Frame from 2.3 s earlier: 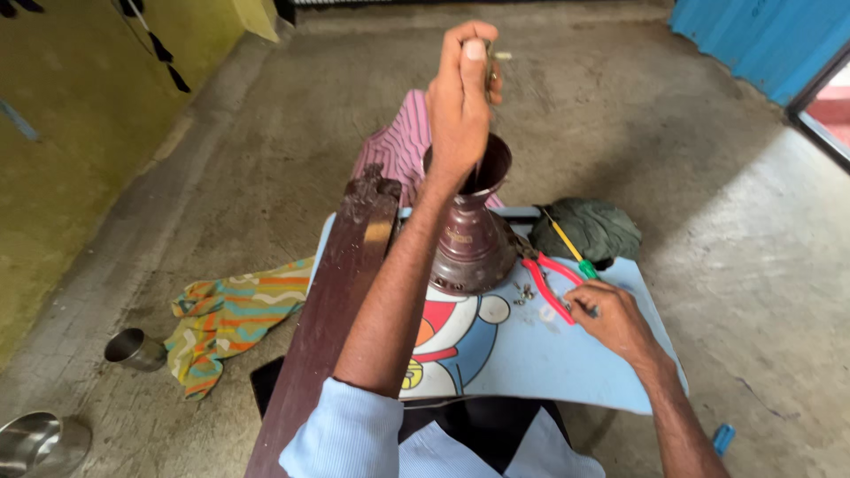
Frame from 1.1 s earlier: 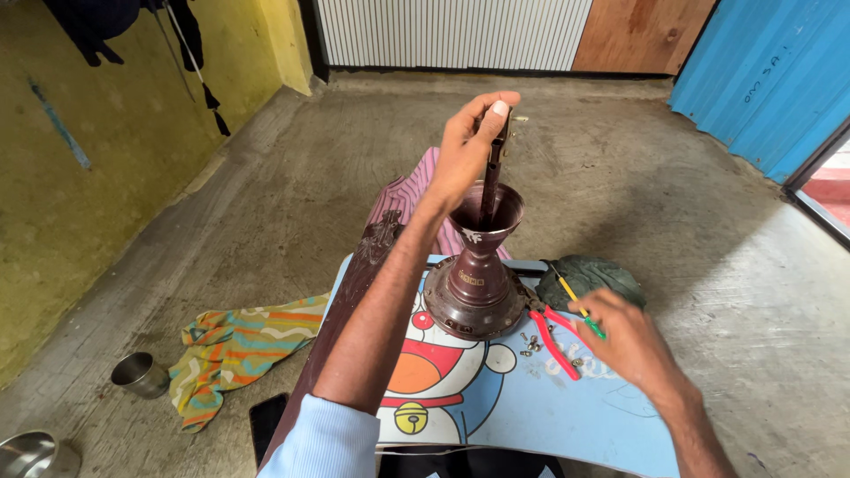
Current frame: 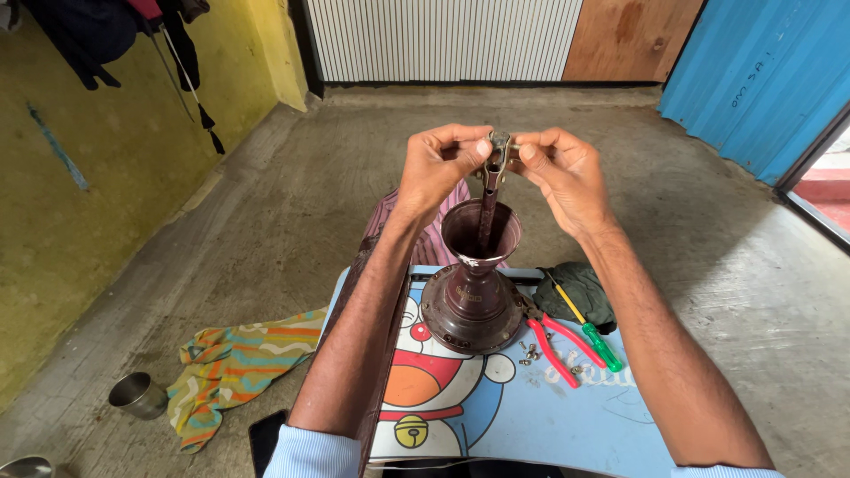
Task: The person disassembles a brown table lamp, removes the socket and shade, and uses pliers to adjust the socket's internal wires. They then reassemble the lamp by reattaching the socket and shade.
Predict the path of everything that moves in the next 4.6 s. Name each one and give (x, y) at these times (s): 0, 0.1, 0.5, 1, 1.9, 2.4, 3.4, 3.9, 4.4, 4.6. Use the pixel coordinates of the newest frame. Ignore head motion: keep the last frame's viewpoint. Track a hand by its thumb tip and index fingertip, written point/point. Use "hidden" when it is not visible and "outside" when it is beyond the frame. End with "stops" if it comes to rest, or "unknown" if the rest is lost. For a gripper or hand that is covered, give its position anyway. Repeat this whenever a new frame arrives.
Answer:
long metal bolt: (510, 145) (511, 144) hidden hidden (444, 192) (493, 341) (506, 354) (513, 362) stops
left hand: (487, 146)/(490, 132) (488, 147)/(487, 136) (484, 130)/(482, 152) (485, 133)/(491, 138) (426, 182)/(437, 184) (484, 324)/(486, 323) (511, 359)/(515, 347) (465, 153)/(463, 135) (478, 145)/(481, 131) (486, 148)/(488, 133)
right hand: (529, 149)/(523, 143) (527, 147)/(522, 143) (527, 141)/(524, 147) (517, 138)/(523, 130) (508, 151)/(511, 127) (495, 152)/(496, 131) (497, 153)/(497, 132) (493, 151)/(488, 128) (493, 151)/(495, 130) (497, 152)/(505, 129)

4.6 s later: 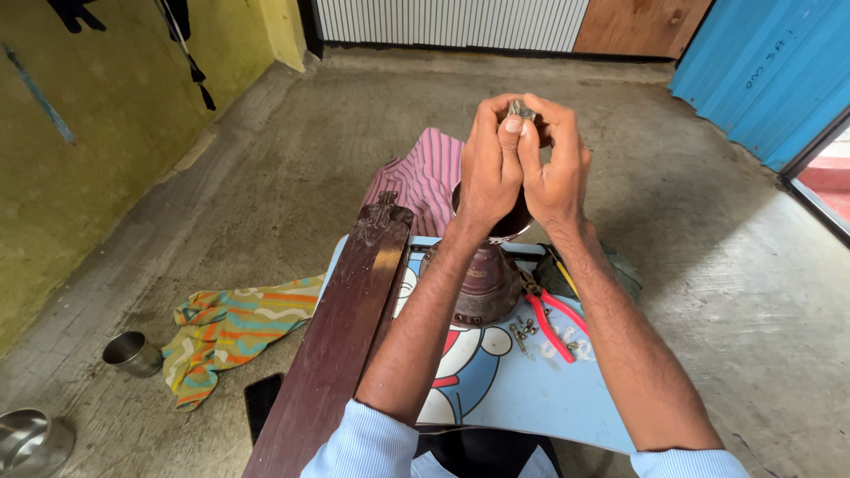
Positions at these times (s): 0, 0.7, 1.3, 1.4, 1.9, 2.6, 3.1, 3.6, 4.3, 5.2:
dark grey cylindrical socket piece: (522, 110) (507, 106) (508, 108) (511, 105) (519, 93) (549, 57) (542, 65) (529, 97) (538, 110) (548, 136)
left hand: (512, 118)/(514, 102) (489, 109)/(495, 113) (507, 134)/(505, 122) (508, 134)/(510, 127) (510, 129)/(512, 133) (521, 135)/(532, 133) (511, 130)/(523, 131) (504, 131)/(519, 127) (508, 128)/(519, 142) (505, 127)/(515, 128)
right hand: (523, 124)/(533, 99) (502, 120)/(508, 96) (506, 121)/(510, 107) (504, 121)/(512, 109) (515, 101)/(522, 97) (554, 46)/(553, 55) (553, 58)/(548, 60) (516, 110)/(538, 84) (526, 123)/(546, 96) (556, 142)/(553, 133)

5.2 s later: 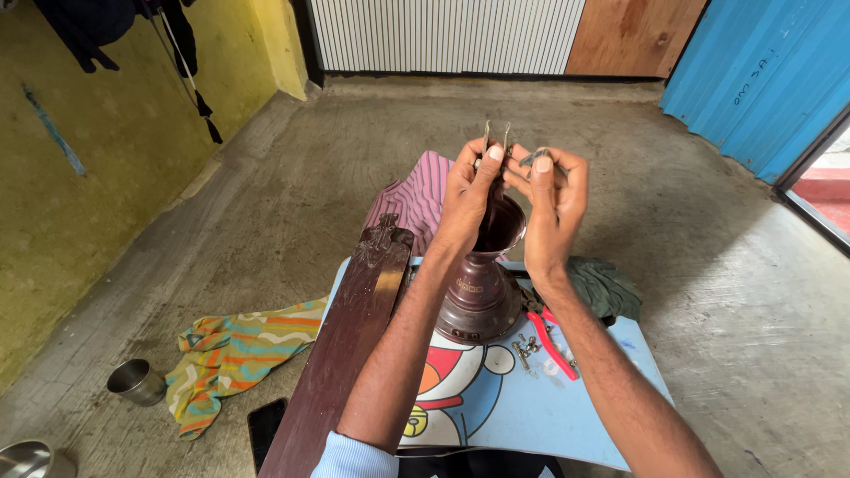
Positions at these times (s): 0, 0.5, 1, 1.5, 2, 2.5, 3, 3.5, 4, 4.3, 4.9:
dark grey cylindrical socket piece: (537, 158) (542, 152) (553, 161) (551, 163) (550, 164) (551, 167) (556, 167) (551, 171) (556, 171) stops
left hand: (495, 150)/(506, 150) (503, 141)/(506, 140) (510, 152)/(516, 161) (506, 151)/(512, 161) (506, 154)/(514, 162) (503, 152)/(513, 159) (504, 152)/(514, 161) (503, 155)/(513, 163) (499, 159)/(512, 161) (504, 167)/(514, 158) (511, 173)/(514, 155)
right hand: (543, 163)/(541, 155) (552, 154)/(541, 150) (573, 144)/(550, 141) (522, 153)/(523, 159) (518, 159)/(524, 161) (518, 166)/(522, 157) (524, 159)/(520, 168) (515, 163)/(520, 160) (526, 155)/(522, 172) (525, 159)/(521, 171) (540, 149)/(528, 156)

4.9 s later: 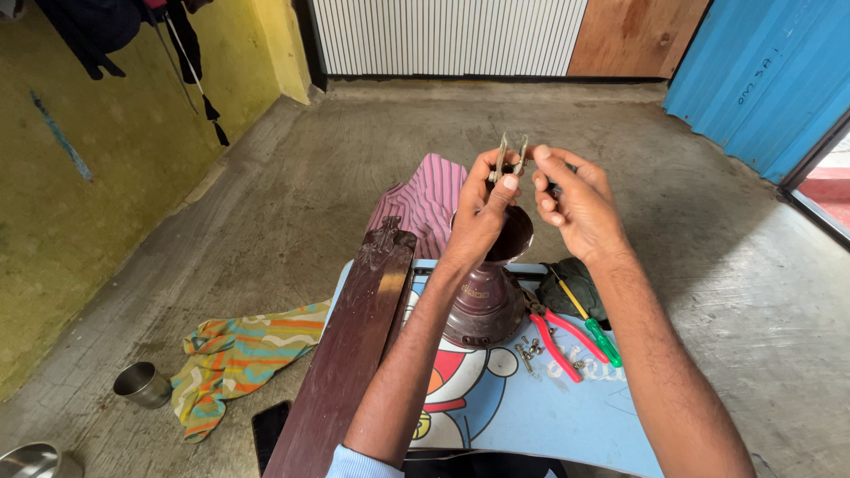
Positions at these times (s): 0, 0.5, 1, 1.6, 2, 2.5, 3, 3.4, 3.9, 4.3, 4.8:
right hand: (543, 152)/(531, 159) (529, 161)/(525, 166) (520, 165)/(519, 159) (525, 161)/(523, 169) (520, 166)/(520, 161) (523, 157)/(521, 174) (518, 166)/(518, 162) (508, 169)/(513, 156) (513, 166)/(522, 154) (513, 171)/(522, 155) (519, 179)/(526, 165)

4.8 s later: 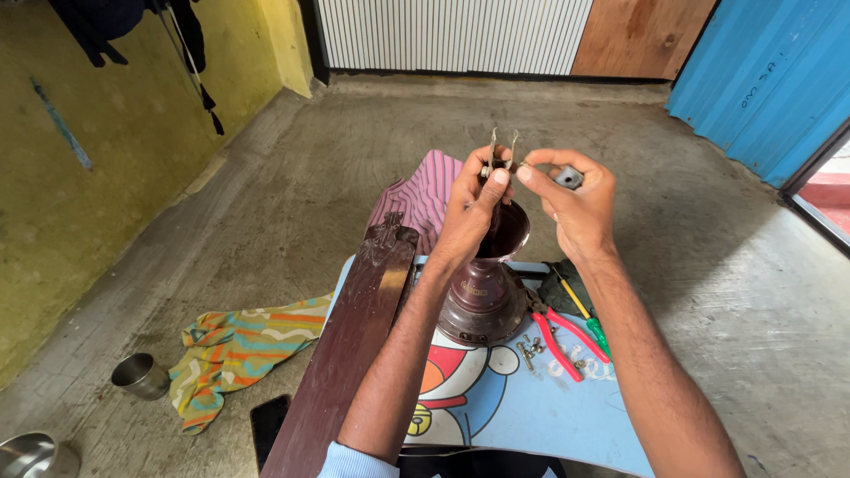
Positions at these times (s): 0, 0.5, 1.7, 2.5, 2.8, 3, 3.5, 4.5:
dark grey cylindrical socket piece: (568, 178) (573, 198) (569, 200) (572, 196) (571, 199) (570, 198) (595, 211) (599, 367)
small metal nut: (519, 166) (528, 181) (523, 183) (527, 184) (525, 185) (526, 185) (550, 197) hidden
left hand: (506, 171)/(511, 154) (520, 173)/(507, 154) (526, 189)/(515, 160) (529, 190)/(517, 160) (530, 192)/(519, 160) (529, 193)/(518, 159) (527, 179)/(512, 153) (523, 174)/(500, 139)
right hand: (525, 177)/(533, 163) (526, 195)/(538, 182) (533, 190)/(529, 180) (537, 189)/(532, 186) (534, 192)/(532, 186) (536, 193)/(531, 186) (559, 204)/(556, 199) (579, 352)/(578, 344)

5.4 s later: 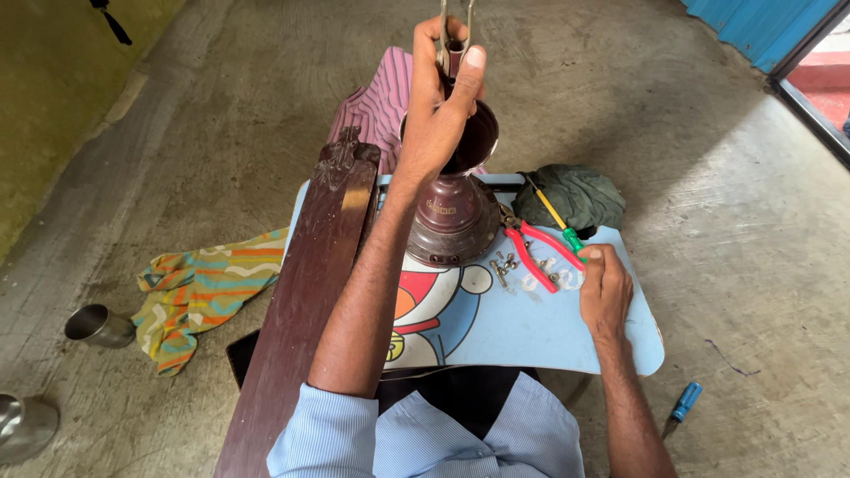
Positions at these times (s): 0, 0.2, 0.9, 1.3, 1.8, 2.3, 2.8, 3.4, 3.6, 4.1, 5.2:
left hand: (479, 51)/(464, 32) (440, 41)/(460, 37) (409, 38)/(458, 36) (415, 34)/(465, 29) (448, 39)/(466, 23) (472, 51)/(452, 49) (493, 72)/(442, 20) (452, 37)/(473, 46) (465, 47)/(470, 59) (461, 46)/(468, 60) (451, 55)/(460, 88)
right hand: (593, 253)/(582, 255) (589, 267)/(577, 265) (566, 283)/(571, 265) (557, 277)/(565, 257) (599, 266)/(607, 254) (600, 271)/(609, 254) (598, 276)/(590, 252) (592, 267)/(594, 245) (590, 262)/(589, 243) stops

